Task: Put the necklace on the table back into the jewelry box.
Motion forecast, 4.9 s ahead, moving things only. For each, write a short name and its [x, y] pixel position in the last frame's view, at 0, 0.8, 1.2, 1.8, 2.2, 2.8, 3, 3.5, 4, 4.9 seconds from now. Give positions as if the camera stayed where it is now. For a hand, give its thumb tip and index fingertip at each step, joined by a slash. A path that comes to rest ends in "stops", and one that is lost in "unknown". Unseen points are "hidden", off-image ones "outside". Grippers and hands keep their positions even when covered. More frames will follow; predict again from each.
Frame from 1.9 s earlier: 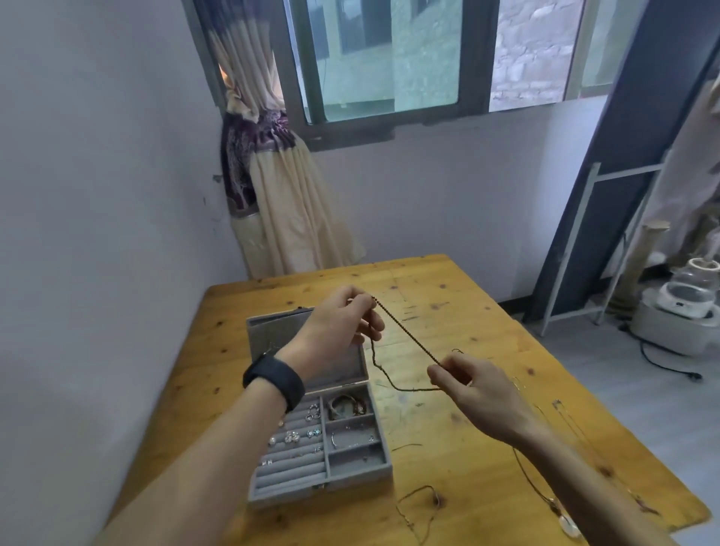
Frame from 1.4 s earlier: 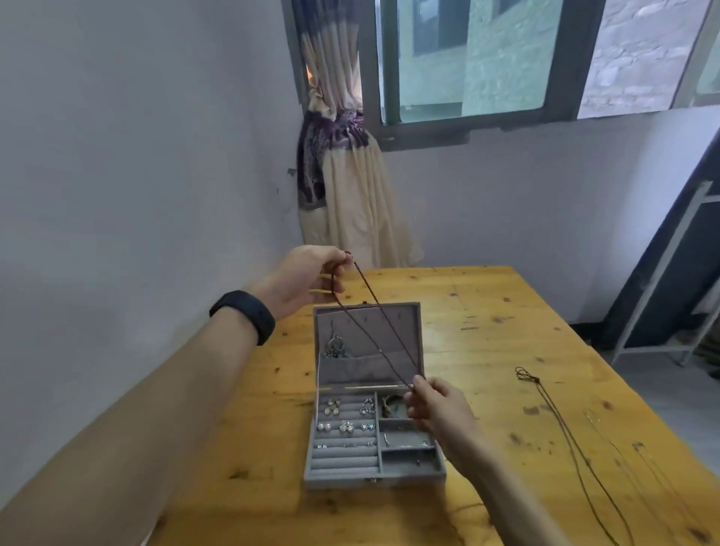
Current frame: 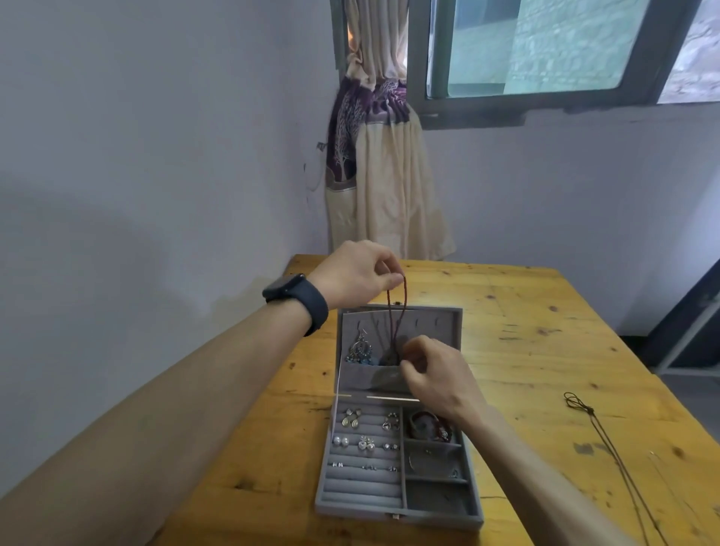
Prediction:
thick brown braided cord necklace: [396, 321] [384, 344] [380, 341] stops
left hand: [402, 274]/[402, 274] [379, 314]/[376, 312] [379, 313]/[373, 303] [381, 329]/[379, 299] [380, 320]/[379, 296] [377, 313]/[374, 299] [375, 311]/[376, 298] [374, 306]/[374, 301] [375, 307]/[376, 298] [373, 312]/[377, 304]
right hand: [402, 361]/[403, 353] [390, 315]/[394, 318] [387, 311]/[392, 318] [379, 339]/[385, 344] [377, 330]/[383, 331] [385, 313]/[390, 314] [386, 320]/[392, 329] [389, 321]/[395, 325] [378, 321]/[378, 319] [390, 324]/[392, 323]

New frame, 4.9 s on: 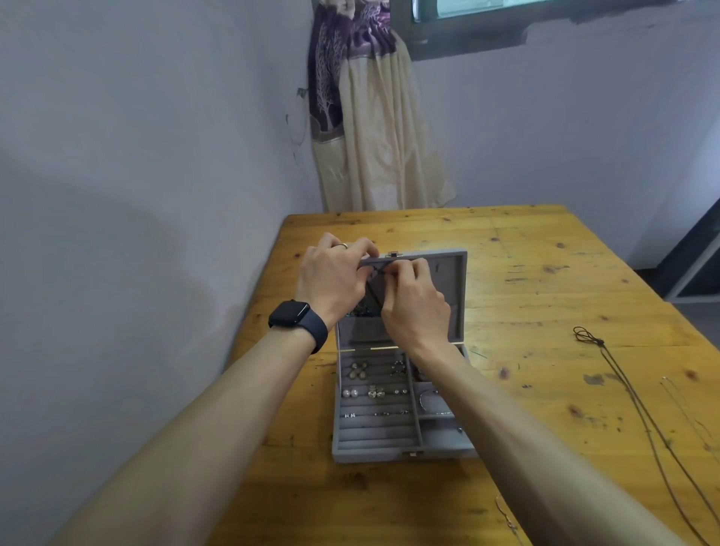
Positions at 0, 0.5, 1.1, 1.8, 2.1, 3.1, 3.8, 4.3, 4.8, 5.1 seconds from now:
thin black cord necklace with pale pendant: [639, 405] [639, 405] [639, 405] [639, 405] [639, 405] [647, 352] [374, 237] [380, 251] [414, 239] [411, 243]
left hand: [369, 262]/[373, 254] [372, 268]/[373, 253] [363, 280]/[372, 253] [509, 331]/[527, 301] [631, 460]/[650, 430] [562, 319]/[563, 328] [314, 163]/[320, 170] [367, 181]/[373, 185] [417, 175]/[425, 178] [418, 214]/[423, 219]
right hand: [388, 274]/[391, 272] [388, 286]/[393, 285] [381, 325]/[385, 316] [609, 408]/[608, 382] [707, 533]/[719, 515] outside [434, 297]/[428, 294] [402, 315]/[406, 320] [412, 282]/[419, 259] [411, 248]/[410, 238]

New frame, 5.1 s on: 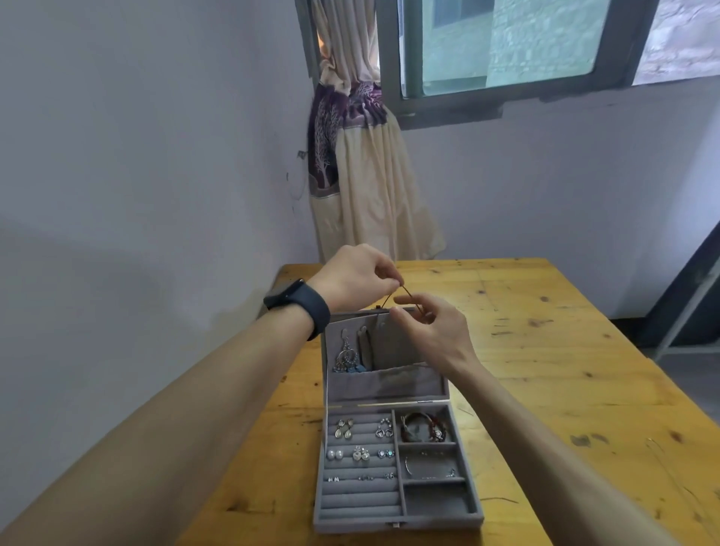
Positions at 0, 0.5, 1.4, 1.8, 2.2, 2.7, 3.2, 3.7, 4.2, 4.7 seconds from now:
thin black cord necklace with pale pendant: [396, 302] [396, 294] [375, 340] [386, 340] [383, 340] [387, 334] [381, 340] [382, 335] [386, 334] [383, 342]
left hand: [400, 277]/[405, 281] [389, 243]/[399, 247] [377, 312]/[382, 313] [388, 311]/[388, 313] [385, 307]/[386, 309] [384, 311]/[380, 314] [384, 317]/[381, 318] [382, 315]/[384, 309] [382, 317]/[380, 302] [383, 317]/[385, 308]
right hand: [394, 307]/[394, 297] [380, 290]/[381, 296] [385, 362]/[388, 370] [389, 370]/[393, 378] [387, 365]/[392, 368] [393, 334]/[395, 347] [390, 328]/[394, 348] [397, 320]/[398, 341] [393, 337]/[402, 340] [394, 362]/[399, 362]

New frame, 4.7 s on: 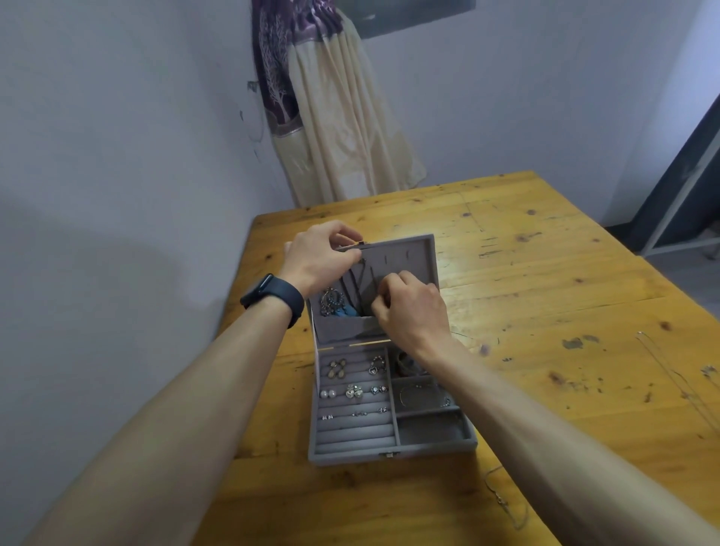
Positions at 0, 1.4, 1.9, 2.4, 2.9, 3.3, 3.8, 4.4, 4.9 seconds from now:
fine silver chain with oblong pendant: hidden [709, 392] [709, 392] outside outside [715, 439] [560, 405] [430, 378] [377, 313]
left hand: [361, 249]/[362, 239] [375, 257]/[377, 225] [615, 407]/[622, 363] [691, 487]/[683, 441] outside [646, 448]/[639, 453] [510, 463]/[518, 450] [349, 414]/[364, 417] [319, 267]/[329, 280]
right hand: [379, 295]/[385, 295] [434, 303]/[432, 289] outside outside outside outside [625, 355]/[610, 358] [510, 347]/[506, 350] [434, 329]/[429, 325]

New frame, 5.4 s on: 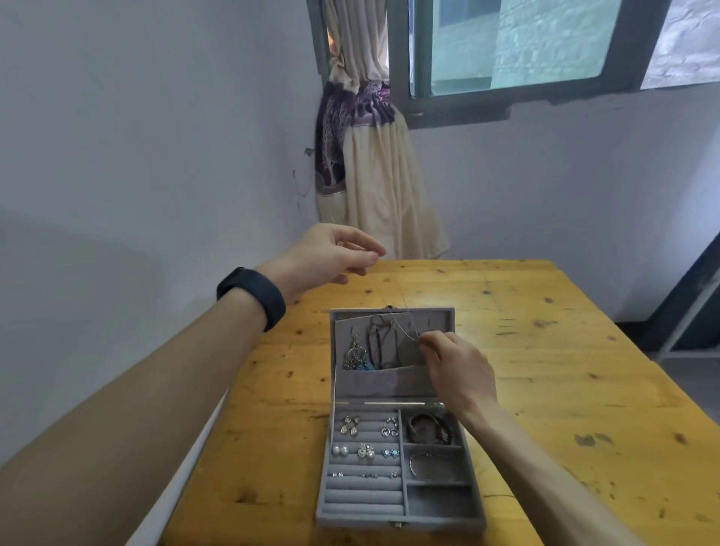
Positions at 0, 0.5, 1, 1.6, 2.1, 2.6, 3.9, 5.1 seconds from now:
fine silver chain with oblong pendant: [396, 313] [412, 323] [423, 329] [420, 330] [414, 331] [411, 335] [411, 344] hidden
left hand: [376, 255]/[384, 253] [417, 273]/[421, 271] [430, 296]/[431, 295] [423, 318]/[423, 316] [413, 318]/[407, 317] [414, 322]/[398, 307] [413, 330]/[403, 309] outside
right hand: [424, 343]/[421, 338] [414, 363]/[418, 358] [423, 348]/[431, 341] [417, 329]/[417, 329] [424, 327]/[426, 337] [421, 322]/[426, 337] [423, 371]/[424, 363] outside

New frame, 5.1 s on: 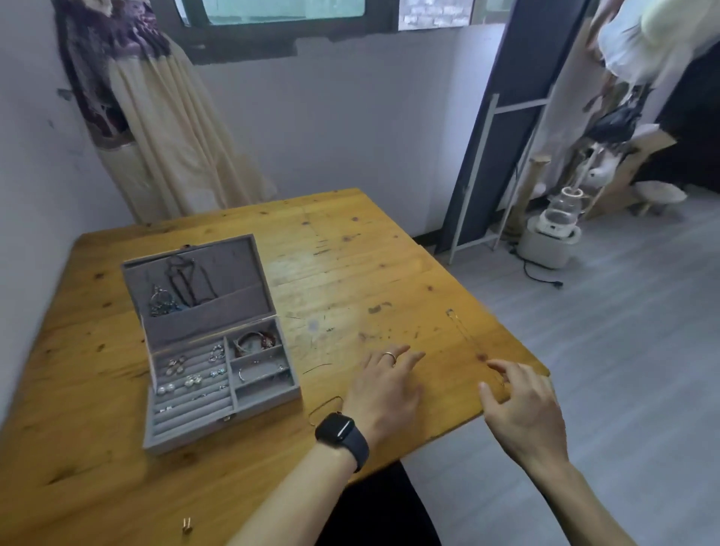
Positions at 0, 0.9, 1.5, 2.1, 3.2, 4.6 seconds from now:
fine chain with fishtail pendant: [470, 339] [477, 347] [466, 351] [442, 328] [423, 313] [400, 270]
left hand: [419, 382]/[422, 345] [443, 388]/[439, 356] [472, 357]/[468, 359] [438, 335]/[449, 300] [397, 311]/[382, 328] [367, 257]/[367, 262]
right hand: [482, 386]/[485, 365] [519, 370]/[516, 371] [485, 342]/[482, 344] [455, 311]/[449, 313] [460, 300]/[458, 296] [425, 241]/[423, 245]

